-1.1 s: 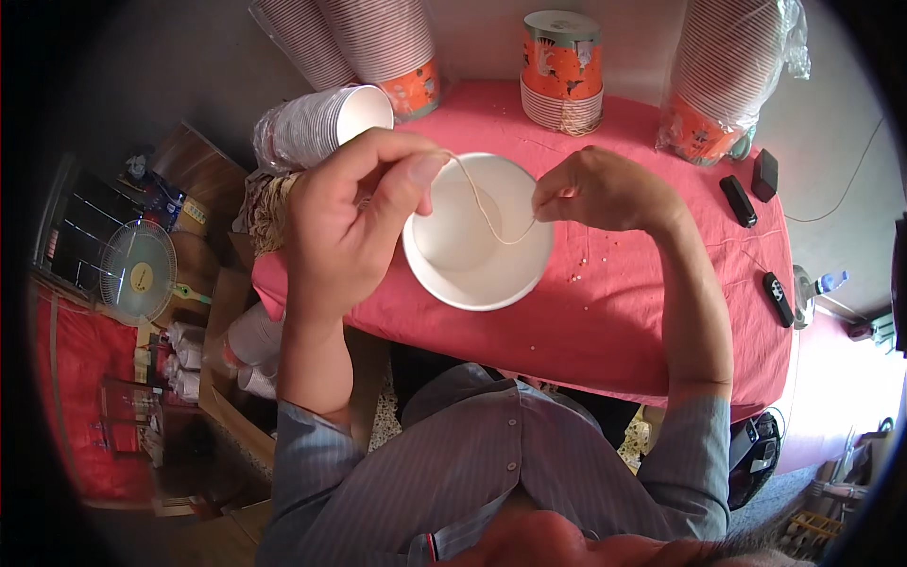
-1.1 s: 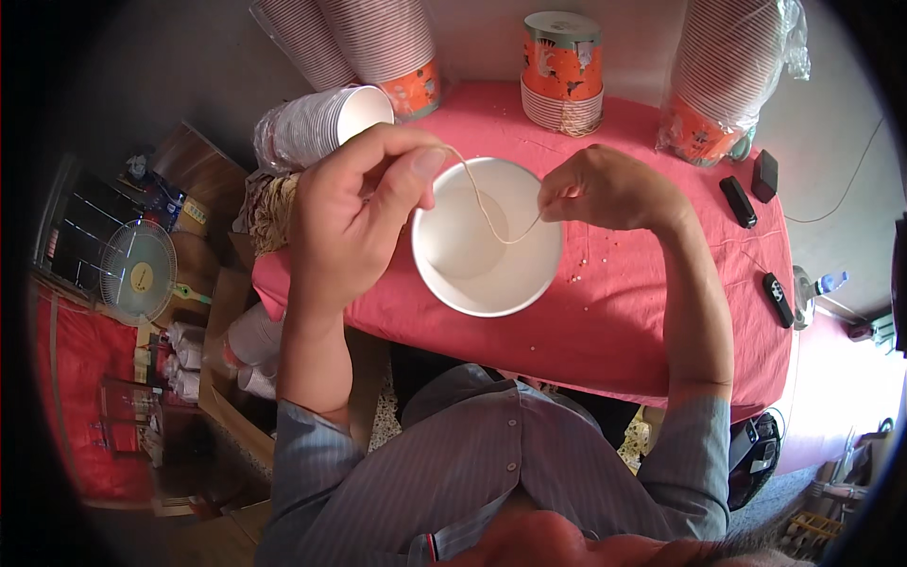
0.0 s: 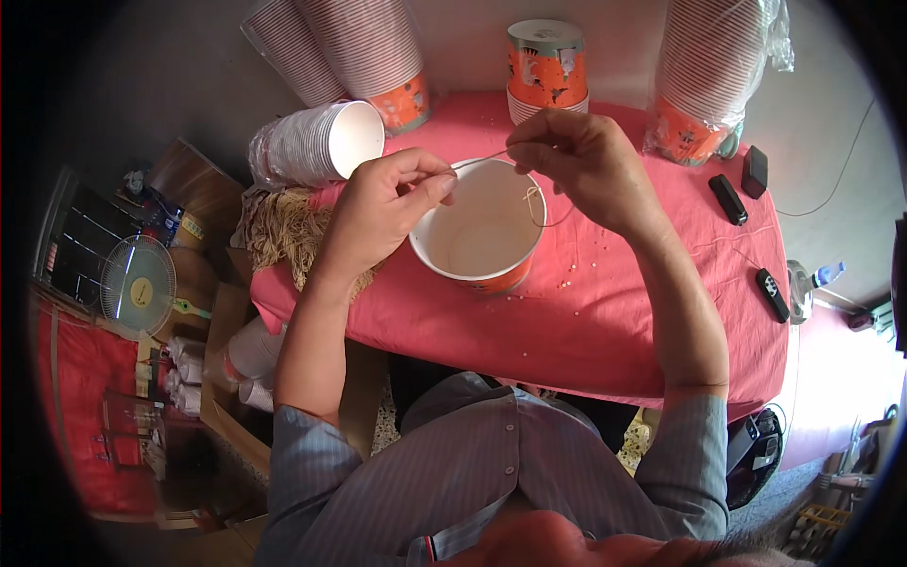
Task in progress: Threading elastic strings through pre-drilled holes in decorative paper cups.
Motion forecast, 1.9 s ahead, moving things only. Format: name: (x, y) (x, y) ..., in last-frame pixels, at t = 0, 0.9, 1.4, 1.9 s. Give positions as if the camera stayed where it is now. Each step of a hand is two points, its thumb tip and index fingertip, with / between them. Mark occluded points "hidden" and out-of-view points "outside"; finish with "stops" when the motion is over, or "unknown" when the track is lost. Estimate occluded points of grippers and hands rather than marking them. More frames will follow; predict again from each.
tan elastic string: (540, 217) (484, 207) (455, 203) (452, 199)
left hand: (451, 180)/(454, 180) (455, 201)/(463, 192) (431, 213)/(437, 206) (411, 221)/(404, 193)
right hand: (518, 150)/(512, 147) (463, 213)/(452, 179) (476, 203)/(472, 192) (472, 203)/(471, 189)

